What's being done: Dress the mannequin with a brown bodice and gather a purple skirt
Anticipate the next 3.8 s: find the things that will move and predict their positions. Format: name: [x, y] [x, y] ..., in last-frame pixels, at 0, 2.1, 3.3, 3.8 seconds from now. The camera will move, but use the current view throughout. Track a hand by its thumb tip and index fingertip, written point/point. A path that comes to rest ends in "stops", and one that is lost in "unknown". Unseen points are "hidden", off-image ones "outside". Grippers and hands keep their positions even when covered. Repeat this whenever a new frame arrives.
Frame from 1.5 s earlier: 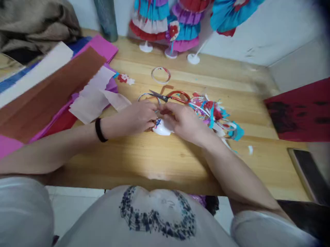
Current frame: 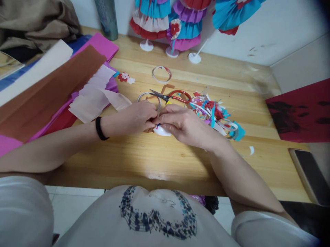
white mini mannequin with brown bodice: [160, 128] [175, 107] [156, 109] [155, 111]
left hand: [156, 122]/[150, 127] [147, 90]/[154, 95] [157, 97]/[159, 102] [156, 101]/[158, 107]
right hand: [163, 123]/[155, 129] [173, 124]/[171, 121] [157, 120]/[155, 119] [156, 121]/[156, 121]

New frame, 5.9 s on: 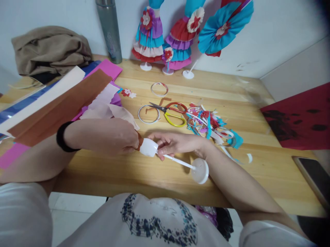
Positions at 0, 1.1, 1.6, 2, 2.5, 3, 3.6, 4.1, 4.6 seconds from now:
scissors with red and yellow handles: [170, 112] [168, 112] [170, 112] [168, 111] [176, 104] [172, 106] [170, 110] [168, 111] [169, 116]
narrow brown paper strip: [164, 100] [164, 100] [164, 100] [164, 100] [159, 103] [159, 105] [148, 90] [145, 89] hidden
right hand: [157, 156]/[144, 146] [173, 113]/[168, 114] [174, 117]/[167, 113] [174, 116]/[170, 113] [179, 110]/[176, 110] [176, 111]/[174, 113] [175, 113]/[171, 113] [168, 115]/[167, 114] [148, 98]/[146, 100]

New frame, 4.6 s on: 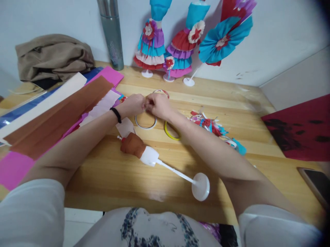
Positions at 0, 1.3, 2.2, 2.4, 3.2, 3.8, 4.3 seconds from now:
thin white tape roll: [145, 119] [159, 115] [152, 110] [151, 109] [149, 105] [150, 106] [152, 107]
short white tape strip: hidden hidden [154, 123] [158, 121] [163, 122] [160, 107] [159, 111]
left hand: [141, 108]/[141, 110] [150, 121]/[147, 121] [148, 118]/[146, 118] [144, 117]/[143, 118] [143, 114]/[140, 115] [141, 112]/[140, 116] [145, 115]/[141, 118]
right hand: [149, 105]/[147, 108] [164, 116]/[161, 115] [159, 127]/[161, 131] [160, 124]/[163, 127] unknown

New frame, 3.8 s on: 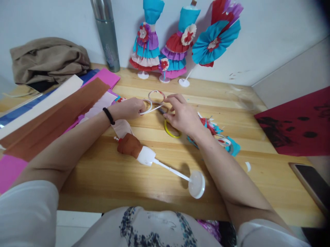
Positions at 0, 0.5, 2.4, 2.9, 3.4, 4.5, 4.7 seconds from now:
scissors with red and yellow handles: [168, 123] [168, 122] [175, 120] [170, 123] [167, 124] [171, 126] [171, 127]
short white tape strip: [156, 108] [155, 111] hidden [147, 128] [150, 131] [155, 131] [155, 132]
right hand: [166, 115]/[163, 105] [161, 116]/[156, 105] [175, 122]/[173, 118] [169, 130]/[166, 123] [168, 128]/[165, 126] [173, 129]/[172, 128] unknown

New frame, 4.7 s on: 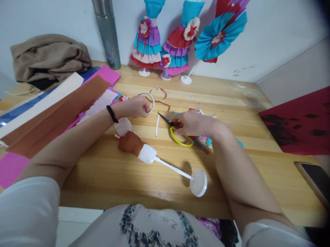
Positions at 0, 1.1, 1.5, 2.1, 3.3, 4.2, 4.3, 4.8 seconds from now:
scissors with red and yellow handles: [173, 125] [173, 132] stops
thin white tape roll: [145, 103] [146, 110] [150, 112] [155, 110] [152, 114] stops
short white tape strip: [156, 130] [155, 138] [162, 133] [162, 133] [162, 133] [162, 133] [161, 132] [203, 101]
left hand: [146, 114]/[145, 115] [143, 119]/[144, 121] [143, 122]/[142, 124] unknown

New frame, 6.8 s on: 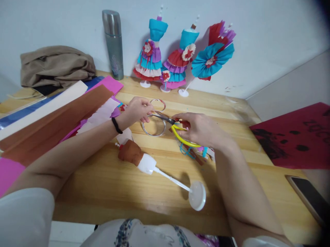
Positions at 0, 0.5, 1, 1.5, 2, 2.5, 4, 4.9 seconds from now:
scissors with red and yellow handles: [177, 126] [176, 126] [175, 127] [173, 128] [176, 127] [175, 131] [165, 145] [165, 145]
thin white tape roll: [154, 125] [154, 127] [152, 127] [150, 127] [148, 126] [141, 125] hidden [144, 132]
left hand: [153, 108]/[153, 112] [154, 110]/[154, 115] [152, 109]/[153, 114] [150, 108]/[151, 113] [147, 110]/[147, 115] [151, 110]/[151, 116] unknown
right hand: [178, 130]/[171, 123] [178, 130]/[171, 126] [169, 133]/[170, 127] [165, 132]/[174, 135] [164, 127]/[177, 136] [163, 131]/[175, 140] [162, 130]/[157, 131] unknown

